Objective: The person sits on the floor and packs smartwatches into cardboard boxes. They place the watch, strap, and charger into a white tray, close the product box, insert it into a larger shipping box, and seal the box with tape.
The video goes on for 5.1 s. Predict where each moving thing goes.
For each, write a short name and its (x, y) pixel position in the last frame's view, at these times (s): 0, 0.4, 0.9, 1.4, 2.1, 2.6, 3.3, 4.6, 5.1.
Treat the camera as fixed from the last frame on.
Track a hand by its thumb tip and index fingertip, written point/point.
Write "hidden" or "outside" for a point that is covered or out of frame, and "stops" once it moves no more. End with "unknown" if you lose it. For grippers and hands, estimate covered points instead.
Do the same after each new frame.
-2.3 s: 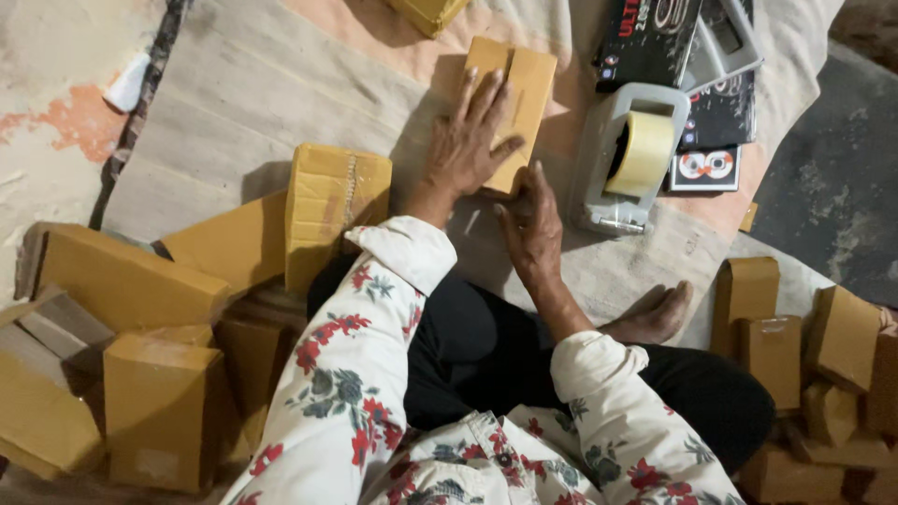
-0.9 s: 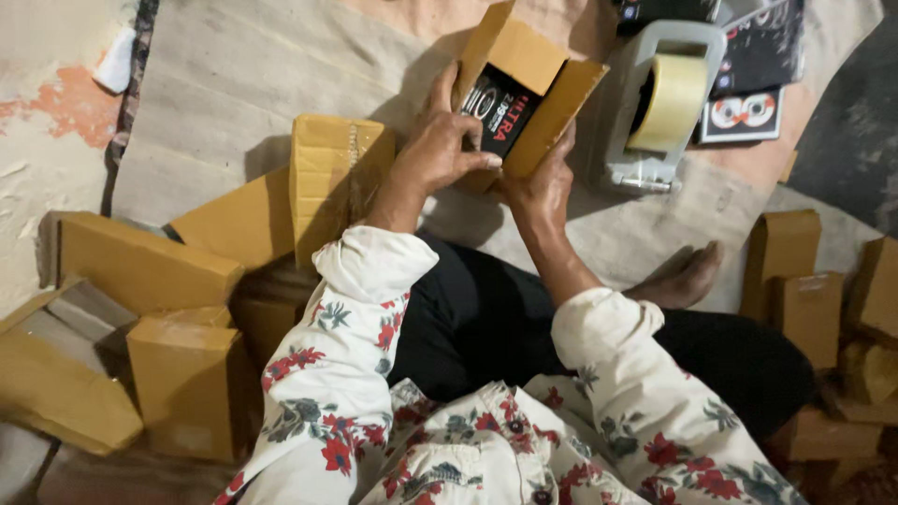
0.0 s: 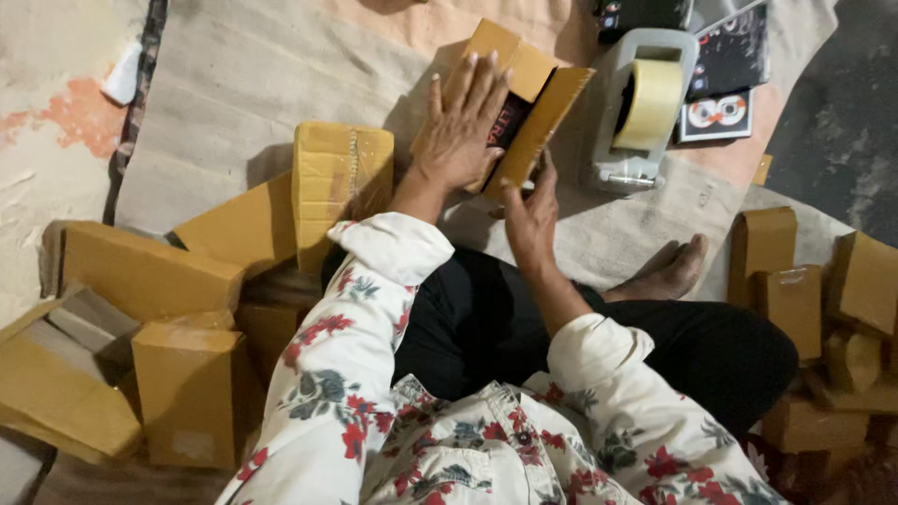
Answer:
brown cardboard shipping box: (502, 109) (508, 100) (519, 120) (508, 129) (506, 112) (505, 119) (518, 129) (494, 131) (494, 128)
left hand: (494, 157)/(498, 79) (517, 145)/(501, 74) (565, 203)/(536, 101) (592, 191)/(541, 97) (589, 177)/(535, 86) (593, 162)/(536, 79) (516, 220)/(516, 180) (474, 104)/(415, 113) (469, 83)/(424, 85)
right hand: (503, 184)/(542, 155) (484, 192)/(517, 148) (611, 223)/(613, 203) (624, 150)/(621, 165) (614, 211)/(604, 227) (584, 209)/(591, 220) (526, 133)/(522, 153) (493, 128)/(553, 142) (480, 81)/(534, 66)

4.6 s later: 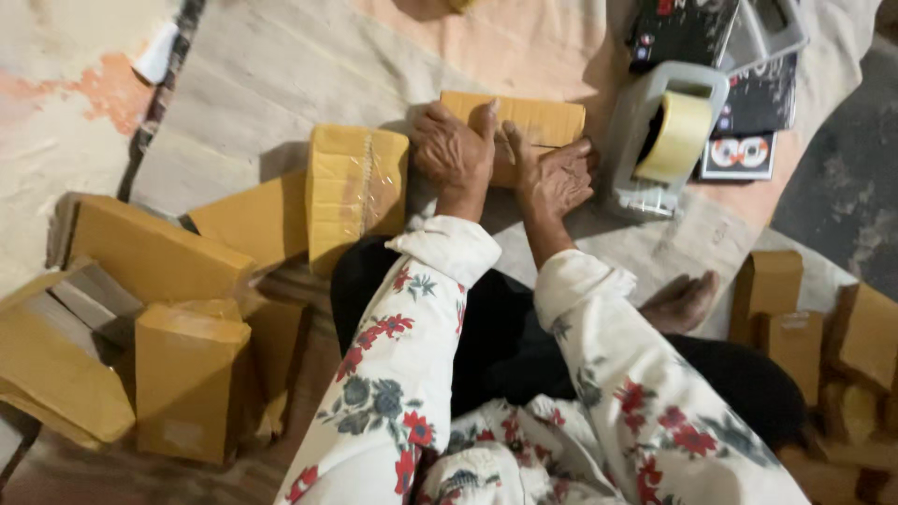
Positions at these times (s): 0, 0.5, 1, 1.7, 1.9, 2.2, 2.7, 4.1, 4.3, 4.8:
left hand: (493, 112)/(432, 116) (490, 91)/(444, 88) (483, 89)/(452, 99) (520, 133)/(496, 91) (504, 107)/(463, 87) (501, 157)/(492, 186) (526, 92)/(507, 49) (488, 188)/(463, 132) (497, 128)/(466, 93) (464, 115)/(453, 98)
right hand: (510, 138)/(569, 157) (502, 89)/(558, 79) (497, 96)/(521, 98) (528, 115)/(568, 84) (499, 160)/(551, 139) (494, 95)/(520, 41) (524, 126)/(562, 104) (530, 193)/(548, 136) (521, 157)/(556, 118) (519, 88)/(533, 99)

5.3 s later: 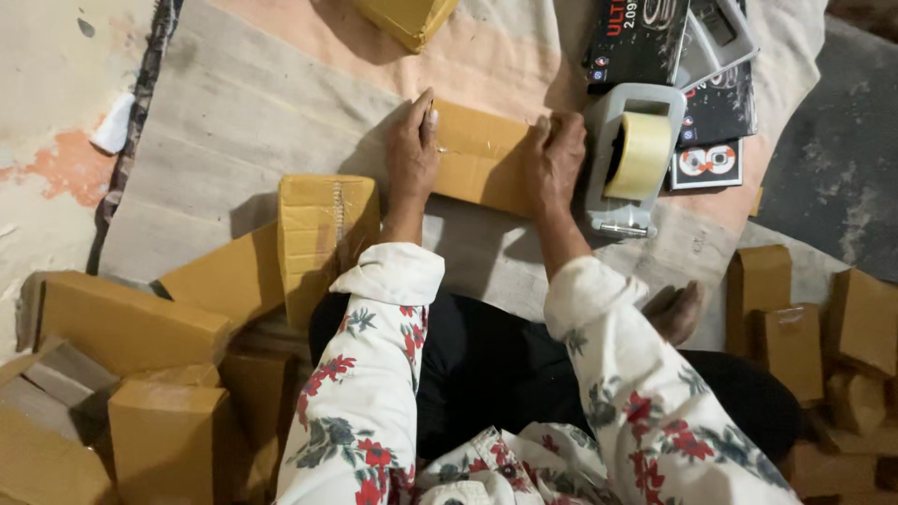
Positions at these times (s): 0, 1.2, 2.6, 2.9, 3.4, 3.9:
brown cardboard shipping box: (485, 159) (472, 151) (476, 149) (477, 166) (513, 226) (557, 299)
left hand: (432, 110)/(430, 92) (440, 122)/(426, 127) (448, 161)/(438, 183) (501, 123)/(464, 78) (491, 167)/(444, 182) (505, 257)/(473, 237)
right hand: (541, 119)/(556, 117) (485, 190)/(513, 198) (497, 160)/(525, 120) (512, 193)/(558, 166) (555, 245)/(568, 227) (604, 325)/(595, 294)

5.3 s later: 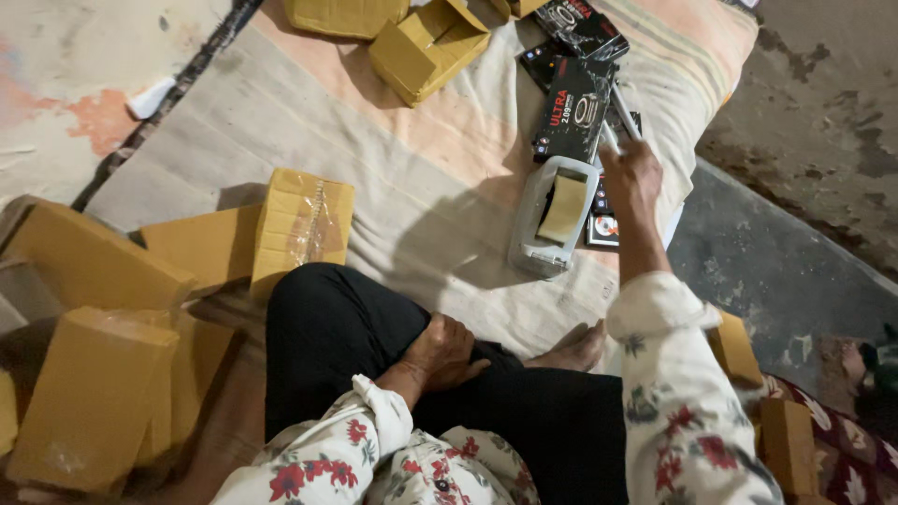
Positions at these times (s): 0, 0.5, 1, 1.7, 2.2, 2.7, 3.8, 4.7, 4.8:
black ULTRA watch box lid: (574, 111) (552, 98) (408, 143) (367, 186) (367, 186) (367, 186) (473, 208) (464, 189) (464, 189)
white tray with watch, strap and charger: (620, 123) (565, 105) (565, 105) (561, 113) (473, 138) (430, 173) (558, 156) (509, 112) (506, 109)
left hand: (485, 367)/(454, 341) (489, 367)/(461, 342) (494, 370)/(473, 361) (491, 362)/(466, 346) (494, 357)/(471, 333) (498, 362)/(472, 343) (446, 157)/(470, 153) (460, 138)/(473, 154) (461, 136)/(472, 154)
right hand: (607, 152)/(621, 154) (554, 145)/(602, 131) (411, 178)/(430, 161) (583, 146)/(619, 122) (529, 151)/(540, 156) (483, 207)/(483, 211) (596, 199)/(597, 198) (580, 196)/(573, 191) (578, 188)/(570, 187)

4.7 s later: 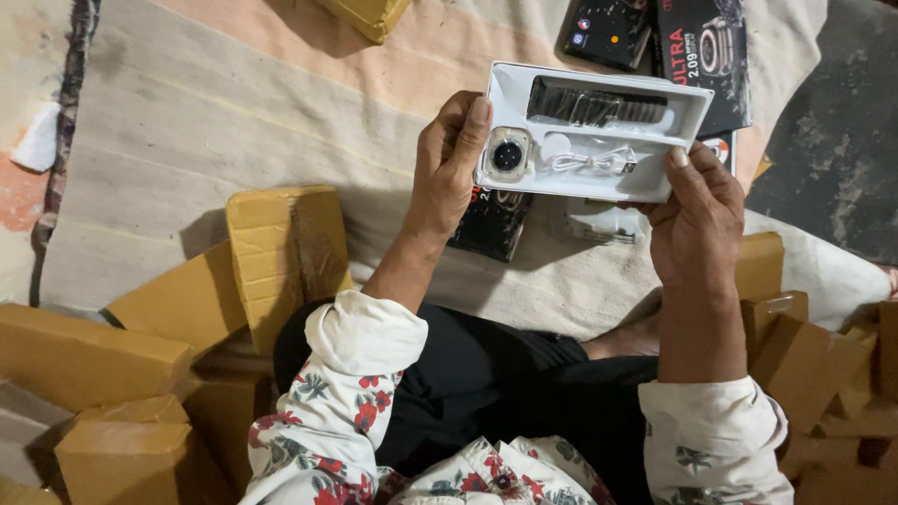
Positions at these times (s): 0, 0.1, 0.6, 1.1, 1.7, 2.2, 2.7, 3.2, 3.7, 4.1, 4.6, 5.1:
white tray with watch, strap and charger: (591, 133) (590, 134) (550, 215) (571, 133) (533, 130) (564, 156) (564, 160) (559, 162) (557, 166) (559, 174) (554, 130) (604, 193)
left hand: (482, 106)/(505, 121) (483, 102)/(502, 120) (449, 86)/(520, 80) (472, 126)/(506, 122) (417, 89)/(465, 94) (490, 134)/(512, 117) (493, 145)/(512, 134) (474, 129)/(504, 121) (466, 122)/(493, 136) (475, 123)/(507, 132) (436, 102)/(467, 113) (483, 145)/(538, 158)
right hand: (680, 159)/(668, 149) (681, 152)/(665, 145) (568, 216)/(558, 205) (638, 159)/(603, 143) (649, 160)/(626, 142) (625, 151)/(646, 157) (611, 151)/(646, 144) (626, 149)/(639, 148) (653, 140)/(637, 161) (657, 140)/(637, 161) (633, 162)/(614, 156) (654, 149)/(647, 125)

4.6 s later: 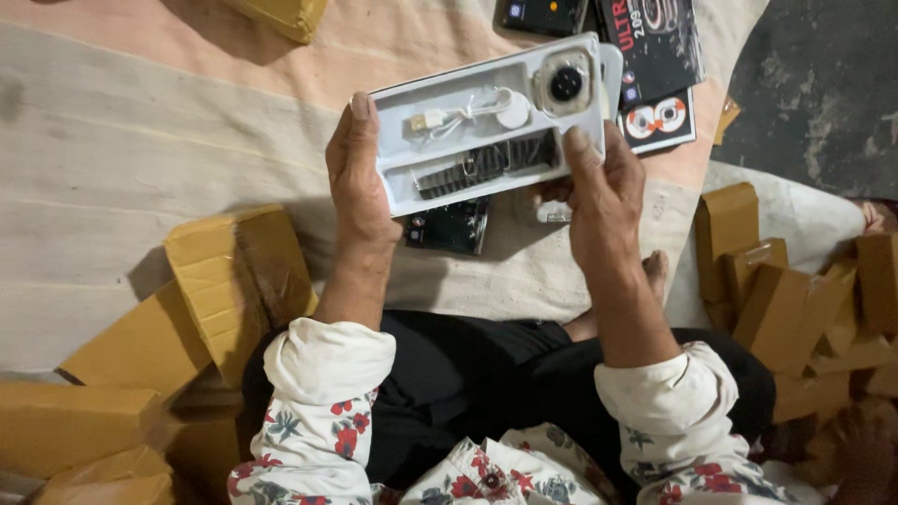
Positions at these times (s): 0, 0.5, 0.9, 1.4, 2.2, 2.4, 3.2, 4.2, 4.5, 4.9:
black ULTRA watch box lid: (449, 224) (449, 224) (449, 224) (449, 224) (441, 175) (439, 172) (428, 116) (484, 148) (510, 105) (512, 83)
white tray with watch, strap and charger: (487, 126) (554, 184) (459, 163) (473, 90) (569, 73) (636, 51) (484, 133) (485, 241) (517, 189) hidden
left hand: (356, 105)/(395, 112) (411, 154)/(479, 153) (395, 123)/(401, 106) (390, 113)/(386, 109) (448, 140)/(413, 130) (471, 195)/(397, 121) (405, 145)/(426, 81) (508, 224)/(467, 105) (427, 123)/(412, 134) (440, 121)/(445, 126)
right hand: (581, 144)/(562, 138) (600, 127)/(591, 100) (524, 173)/(518, 159) (533, 169)/(541, 131) (592, 128)/(586, 131) (618, 129)/(610, 119) (524, 175)/(510, 163) (501, 182)/(491, 157) (533, 151)/(532, 122) (524, 147)/(518, 128)

